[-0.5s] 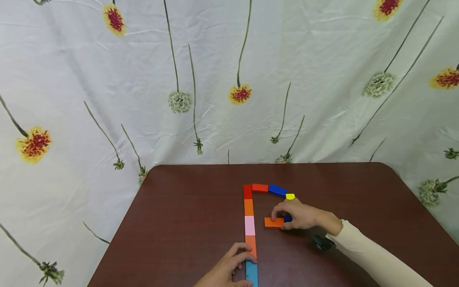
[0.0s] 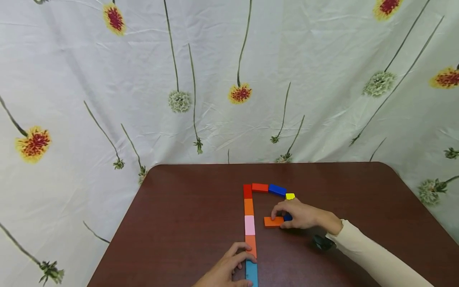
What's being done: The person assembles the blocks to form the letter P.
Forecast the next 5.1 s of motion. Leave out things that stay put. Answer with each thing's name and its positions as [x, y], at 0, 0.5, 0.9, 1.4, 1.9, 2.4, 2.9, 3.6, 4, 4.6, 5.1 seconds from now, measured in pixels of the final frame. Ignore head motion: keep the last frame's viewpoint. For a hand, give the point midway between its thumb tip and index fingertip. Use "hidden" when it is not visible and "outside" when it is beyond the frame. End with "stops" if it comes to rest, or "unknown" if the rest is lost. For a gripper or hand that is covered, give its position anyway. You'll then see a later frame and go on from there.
small green cube: hidden hidden [314, 214] [314, 216] [315, 219] [316, 226] [317, 228] [307, 219] [291, 213] [268, 214] [258, 217]
right hand: [267, 223] [273, 219] [288, 215] [299, 217] [304, 219] [305, 226] [306, 229] [295, 220] [281, 216] [257, 215] [247, 218]

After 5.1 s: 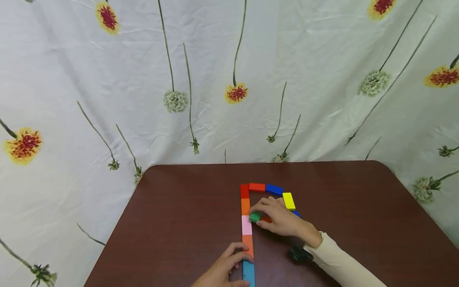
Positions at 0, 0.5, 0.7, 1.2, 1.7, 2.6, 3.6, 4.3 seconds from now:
right hand: [244, 219] [245, 220] [245, 220] [246, 221] [247, 220] [280, 222] stops

